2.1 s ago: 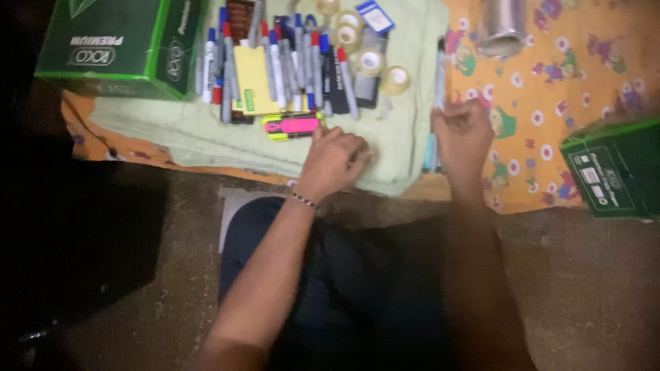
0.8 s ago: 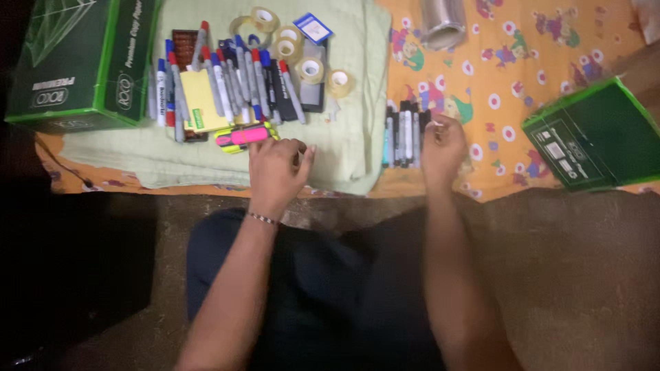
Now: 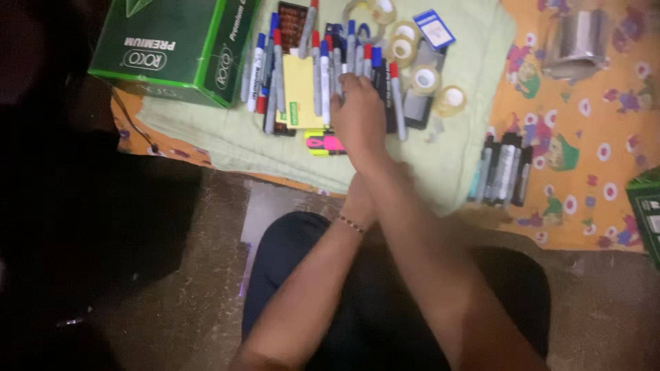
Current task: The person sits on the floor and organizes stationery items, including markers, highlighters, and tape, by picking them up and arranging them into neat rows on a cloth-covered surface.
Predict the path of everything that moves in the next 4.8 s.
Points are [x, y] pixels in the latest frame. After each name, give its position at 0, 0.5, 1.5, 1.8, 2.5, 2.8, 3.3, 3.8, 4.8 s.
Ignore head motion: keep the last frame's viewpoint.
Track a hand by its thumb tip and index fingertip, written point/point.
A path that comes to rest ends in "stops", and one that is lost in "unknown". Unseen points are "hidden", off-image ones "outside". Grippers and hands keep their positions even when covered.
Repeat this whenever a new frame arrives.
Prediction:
grey marker with black cap: hidden [351, 58] [522, 162] [516, 168] [527, 179] stops
white marker with black cap: [338, 72] [338, 72] [338, 72] [338, 72] [338, 72] [338, 72] [348, 87] [419, 99] [519, 159]
left hand: [405, 181]/[402, 175] [400, 182]/[395, 179] [410, 200]/[404, 190] [413, 203]/[404, 195] [397, 179]/[386, 175] [400, 187]/[399, 168] [396, 176]/[391, 166] [396, 173]/[388, 169] [402, 206]/[390, 194]
right hand: [338, 94]/[343, 79] [350, 99]/[357, 81] [521, 181]/[527, 185] [511, 180]/[518, 176] [487, 177]/[492, 171] [370, 134]/[376, 125] [337, 114]/[355, 103] [437, 137]/[445, 121] [511, 180]/[515, 177]

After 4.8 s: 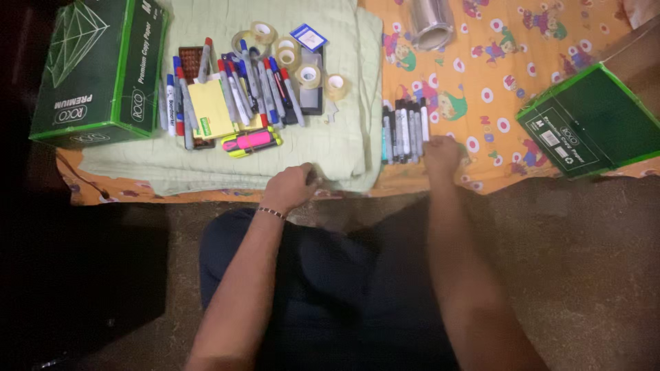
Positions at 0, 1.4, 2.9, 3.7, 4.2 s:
grey marker with blue cap: hidden hidden [281, 113] [298, 127] hidden
left hand: [320, 183]/[311, 177] [283, 137]/[279, 143] [280, 142]/[264, 130] [281, 139]/[266, 127] [279, 135]/[265, 123]
right hand: [427, 142]/[430, 139] [308, 136]/[311, 120] [299, 125]/[296, 105] [303, 155]/[321, 145] [269, 119]/[264, 107]

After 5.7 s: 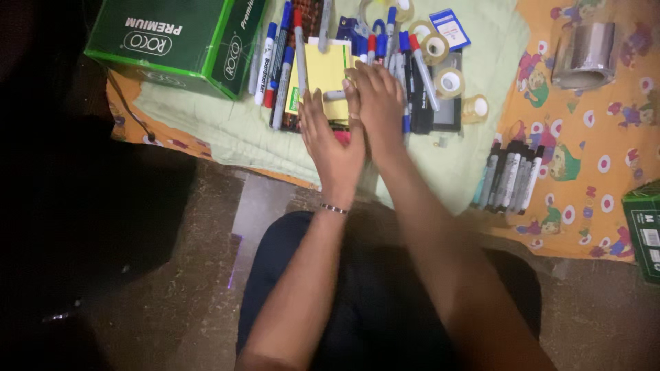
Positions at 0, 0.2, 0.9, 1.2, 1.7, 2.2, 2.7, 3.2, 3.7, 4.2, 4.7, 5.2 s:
grey marker with red cap: [340, 95] [336, 100] [356, 67] [366, 74] [393, 87] [545, 148] [524, 101] [503, 111] [502, 116] [515, 119] [534, 123] [534, 123]
grey marker with red cap: [425, 72] [425, 72] [425, 72] [425, 72] [425, 72] [425, 72] [425, 72] [425, 72] [425, 72] [425, 72] [427, 82] [521, 90]
left hand: [354, 117]/[317, 91] [349, 110]/[310, 94] [354, 114]/[321, 95] [355, 115]/[323, 96] [363, 119]/[334, 94] [404, 148]/[391, 120] [432, 175]/[432, 144] [425, 170]/[424, 139] [426, 169]/[424, 137] [416, 154]/[408, 126] [412, 150]/[401, 124] [415, 155]/[408, 127]
right hand: [348, 84]/[352, 69] [344, 93]/[352, 75] [351, 84]/[361, 55] [358, 94]/[380, 58] [399, 100]/[409, 92] [559, 138]/[550, 130] [516, 111]/[516, 104] [495, 118]/[493, 114] [490, 127]/[486, 127] [479, 115]/[490, 107] [423, 109]/[428, 100] [506, 111]/[517, 96]

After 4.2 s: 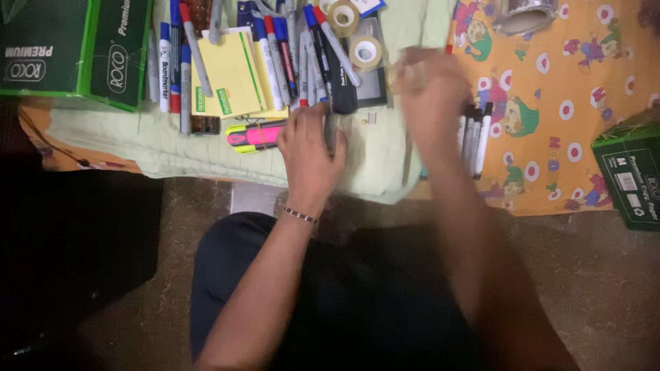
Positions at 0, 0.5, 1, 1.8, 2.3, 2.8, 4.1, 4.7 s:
grey marker with red cap: [337, 46] [332, 48] [432, 35] [452, 70] [452, 68] [451, 76] stops
grey marker with red cap: [277, 59] [277, 59] [277, 59] [277, 59] [277, 59] [277, 59] [492, 35] [465, 68]
left hand: [339, 132]/[323, 103] [334, 129]/[315, 102] [338, 133]/[322, 104] [342, 137]/[330, 107] [343, 137]/[329, 105] [325, 124]/[305, 98] [340, 130]/[320, 97] [342, 133]/[327, 99]
right hand: [403, 73]/[413, 61] [342, 79]/[345, 68] [433, 61]/[440, 42] [449, 94]/[456, 89] [446, 88]/[445, 85] [398, 68]/[409, 64] [472, 66]/[478, 69] [461, 87]/[469, 95]

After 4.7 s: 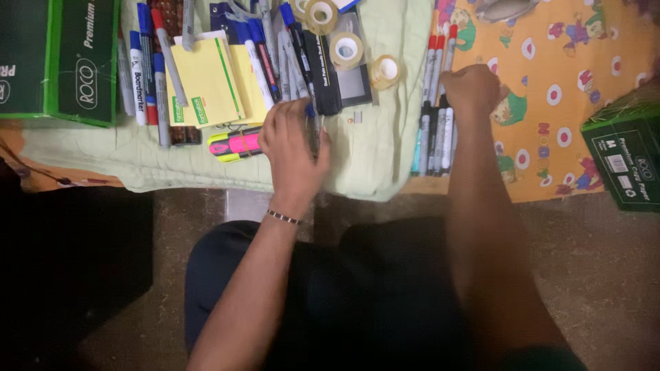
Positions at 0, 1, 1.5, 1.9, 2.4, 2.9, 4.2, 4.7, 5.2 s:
grey marker with red cap: [449, 57] [443, 64] [439, 70] stops
grey marker with red cap: [276, 75] [276, 75] [276, 75] [266, 89] [350, 88] [466, 67] [452, 63] [446, 66] [446, 66]
left hand: [323, 133]/[304, 99] [287, 113]/[257, 90] [249, 118]/[211, 99] [250, 117]/[210, 94] [266, 117]/[233, 94] [291, 122]/[263, 94] [300, 124]/[276, 97] [296, 124]/[277, 96] [290, 121]/[271, 96]
right hand: [446, 77]/[454, 84] [439, 42]/[441, 30] [282, 139]/[284, 121] [282, 123]/[287, 109] [402, 51]/[409, 35] [468, 62]/[467, 55] [461, 67]/[462, 67] [460, 61]/[463, 57] [307, 110]/[302, 99]

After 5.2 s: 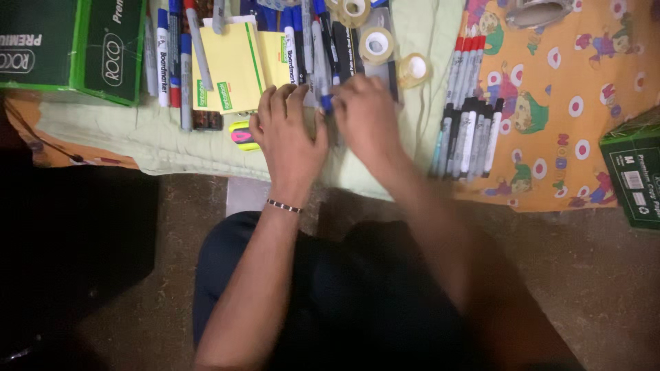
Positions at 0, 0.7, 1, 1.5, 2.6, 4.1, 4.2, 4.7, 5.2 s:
grey marker with red cap: hidden [313, 45] [320, 27] [395, 17] [482, 60] hidden [460, 70] stops
grey marker with red cap: [219, 15] [219, 15] [219, 15] [219, 15] [219, 15] [219, 15] [219, 15] [224, 13] [303, 14]
left hand: [320, 112]/[302, 85] [312, 116]/[301, 91] [317, 119]/[305, 92] [322, 116]/[311, 88] [331, 122]/[320, 92] [302, 107]/[278, 81] [287, 106]/[260, 82] [280, 103]/[250, 81] [284, 97]/[265, 81]
right hand: [335, 102]/[331, 90] [324, 80]/[332, 52] [344, 68]/[339, 46] [427, 38]/[432, 28] [484, 80]/[484, 71] [428, 71]/[442, 59] [334, 69]/[344, 54] [216, 12]/[222, 5] [305, 29]/[309, 12]

